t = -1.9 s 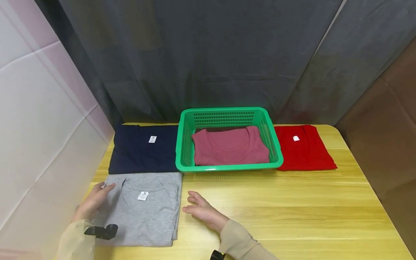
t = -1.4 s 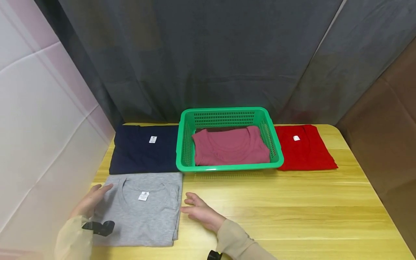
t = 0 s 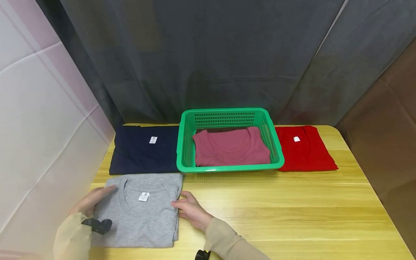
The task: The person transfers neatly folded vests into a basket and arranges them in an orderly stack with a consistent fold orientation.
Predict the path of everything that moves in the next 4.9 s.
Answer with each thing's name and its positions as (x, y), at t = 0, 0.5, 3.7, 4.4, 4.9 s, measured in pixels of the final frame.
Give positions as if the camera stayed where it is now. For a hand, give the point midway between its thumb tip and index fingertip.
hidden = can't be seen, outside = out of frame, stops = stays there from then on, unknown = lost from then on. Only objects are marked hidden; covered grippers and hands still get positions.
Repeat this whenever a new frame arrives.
folded light gray vest: (136, 210) (138, 212) (130, 203) (133, 188) (146, 180)
left hand: (105, 187) (109, 192) (98, 180) unknown
right hand: (167, 197) (168, 198) (153, 191) (159, 174) (176, 162)

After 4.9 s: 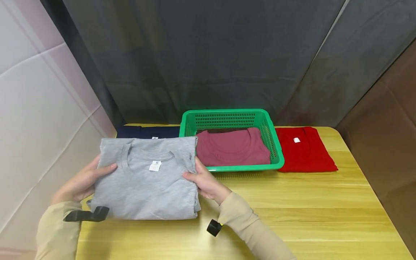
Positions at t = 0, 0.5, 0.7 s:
folded light gray vest: (148, 178) (166, 170) hidden
left hand: (110, 156) (128, 151) unknown
right hand: (176, 162) (194, 154) unknown

